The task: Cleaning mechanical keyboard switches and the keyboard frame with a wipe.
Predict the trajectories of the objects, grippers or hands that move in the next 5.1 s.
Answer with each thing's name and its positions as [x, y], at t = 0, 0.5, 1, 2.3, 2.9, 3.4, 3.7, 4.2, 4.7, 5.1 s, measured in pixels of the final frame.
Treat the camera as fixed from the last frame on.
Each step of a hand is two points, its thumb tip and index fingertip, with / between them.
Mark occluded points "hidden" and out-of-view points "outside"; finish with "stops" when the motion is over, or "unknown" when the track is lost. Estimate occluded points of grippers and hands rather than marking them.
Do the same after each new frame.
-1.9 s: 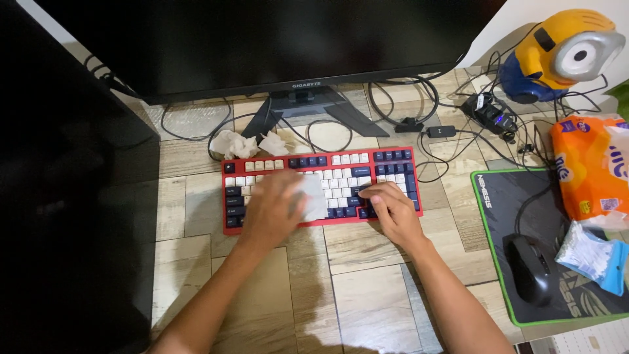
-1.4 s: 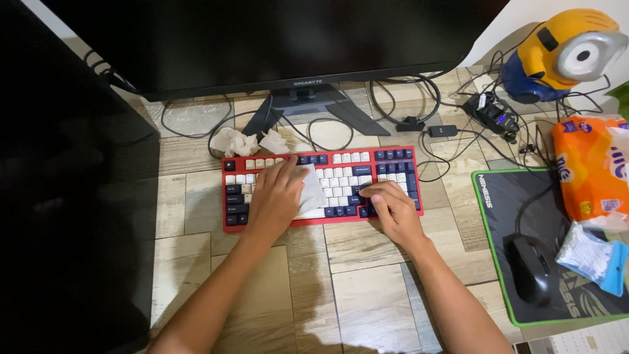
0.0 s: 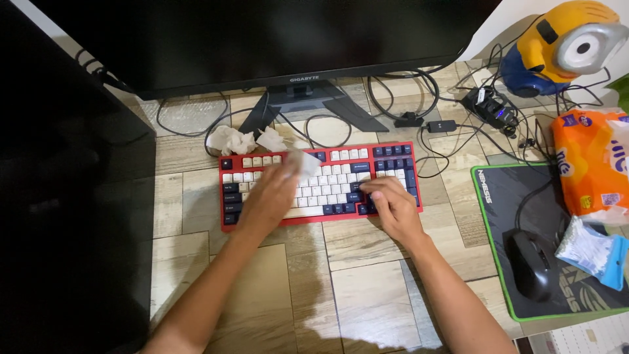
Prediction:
white cleaning wipe: [304, 164] [354, 190] [375, 181] [243, 223] [219, 154] [252, 161] [313, 158] [320, 148] [400, 136] [414, 144]
left hand: [295, 182]/[299, 170] [339, 198]/[348, 184] [359, 197]/[370, 186] [231, 242]/[235, 228] [210, 163]/[210, 155] [242, 175]/[256, 164] [301, 181]/[317, 166] [312, 175]/[328, 155] [395, 159]/[406, 144] [406, 173]/[421, 155]
right hand: [373, 191]/[364, 190] [409, 173]/[396, 165] [429, 164]/[406, 159] [420, 167]/[400, 164] [417, 168]/[397, 165] [415, 167]/[396, 163] [417, 167]/[399, 160] [429, 169]/[414, 153] [474, 179]/[456, 149] [485, 172]/[455, 150]

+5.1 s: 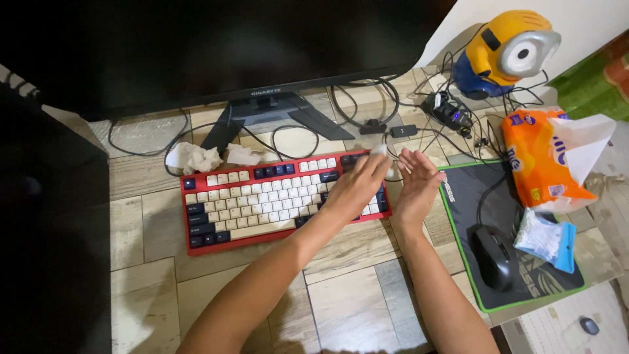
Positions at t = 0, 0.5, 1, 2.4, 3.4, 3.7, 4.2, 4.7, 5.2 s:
white cleaning wipe: [378, 151] [391, 236] [373, 148] [392, 210] [199, 226] [251, 203] [231, 200] [247, 199] [212, 185]
left hand: [373, 180]/[385, 162] [383, 233]/[395, 233] [352, 150]/[362, 142] [386, 231]/[384, 226] [190, 253]/[204, 226] [234, 221]/[252, 201] [229, 214]/[232, 202] [245, 214]/[255, 203] [214, 203]/[216, 193]
right hand: [445, 176]/[417, 155] [463, 177]/[432, 156] [469, 177]/[436, 156] [451, 175]/[421, 160] [436, 175]/[406, 165] [435, 177]/[404, 166] [433, 175]/[403, 166] stops

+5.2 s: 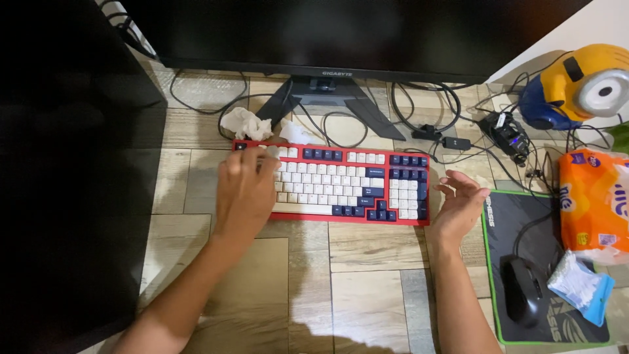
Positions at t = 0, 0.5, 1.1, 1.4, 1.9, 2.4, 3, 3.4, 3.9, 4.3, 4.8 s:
white cleaning wipe: [270, 154] [296, 184] [287, 162] [222, 130] [224, 169] [232, 147] [346, 199] [415, 192] [417, 175] [368, 172] [266, 166]
left hand: [269, 172]/[272, 163] [288, 184]/[294, 176] [276, 163]/[281, 149] [216, 149]/[204, 117] [222, 179]/[219, 169] [225, 170]/[224, 146] [330, 217]/[347, 207] [402, 216]/[417, 205] [396, 195]/[415, 185] [338, 188]/[361, 173] [248, 192]/[255, 170]
right hand: [489, 192]/[456, 177] [487, 192]/[455, 177] [487, 191]/[454, 177] [487, 192]/[454, 177] [488, 192]/[454, 178] [487, 193]/[453, 179] [486, 193]/[452, 177] [488, 195]/[452, 177] [492, 196]/[457, 177] [432, 185]/[425, 175] [347, 225]/[348, 202]

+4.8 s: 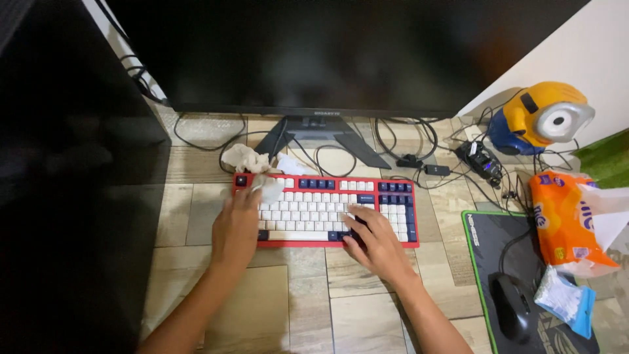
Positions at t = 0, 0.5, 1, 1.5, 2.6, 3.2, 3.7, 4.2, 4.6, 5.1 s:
white cleaning wipe: [267, 188] [304, 219] [329, 237] [311, 242] [371, 236] [384, 228] [380, 227] [236, 239] [294, 227] [410, 215]
red mechanical keyboard: [324, 210] [324, 210] [324, 210] [328, 203] [330, 199] [333, 199] [332, 198] [333, 198] [329, 196] [326, 202]
left hand: [252, 212]/[258, 191] [290, 236]/[293, 219] [313, 240]/[306, 199] [244, 193]/[239, 199] [233, 186]/[245, 190] stops
right hand: [346, 239]/[346, 217] [340, 243]/[340, 220] [333, 246]/[337, 235] [318, 251]/[313, 239] [374, 250]/[373, 233] [389, 242]/[395, 224] [392, 235]/[391, 220] [255, 246]/[234, 233] [309, 240]/[295, 222] [420, 224]/[419, 212]

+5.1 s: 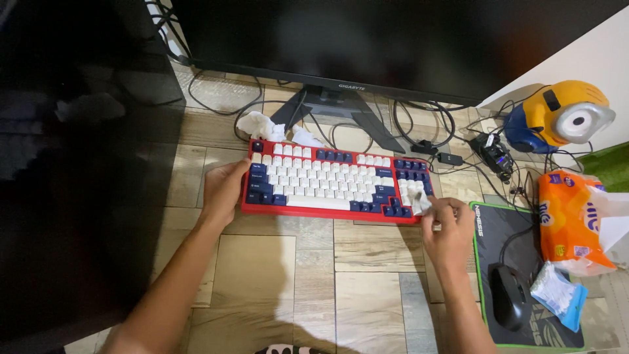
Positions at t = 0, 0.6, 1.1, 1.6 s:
white cleaning wipe: [421, 202] [411, 183] [360, 197] [317, 198]
left hand: [246, 161]/[254, 164] [246, 168]/[247, 169] [254, 171]/[253, 175] [302, 193]/[302, 171]
right hand: [430, 211]/[431, 199] [418, 193]/[419, 185] [365, 211]/[366, 198] [335, 193]/[332, 179]

